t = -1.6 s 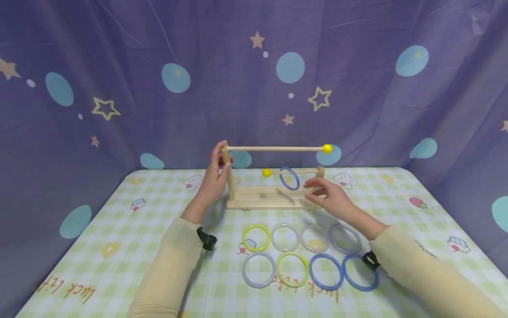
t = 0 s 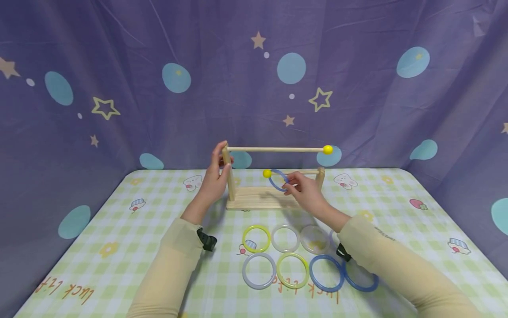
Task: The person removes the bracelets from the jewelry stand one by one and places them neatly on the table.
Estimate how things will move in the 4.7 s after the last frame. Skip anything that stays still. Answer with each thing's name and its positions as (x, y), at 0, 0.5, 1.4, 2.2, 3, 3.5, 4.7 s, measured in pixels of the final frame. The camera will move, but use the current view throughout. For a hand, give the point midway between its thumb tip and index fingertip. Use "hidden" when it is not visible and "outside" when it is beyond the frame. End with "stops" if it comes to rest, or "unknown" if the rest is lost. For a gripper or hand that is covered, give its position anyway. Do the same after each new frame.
blue bangle bracelet: (279, 180) (271, 179) (301, 190) (355, 200) (393, 227) (398, 244) (392, 268)
right hand: (278, 183) (272, 182) (305, 190) (362, 196) (395, 218) (394, 231) (378, 253)

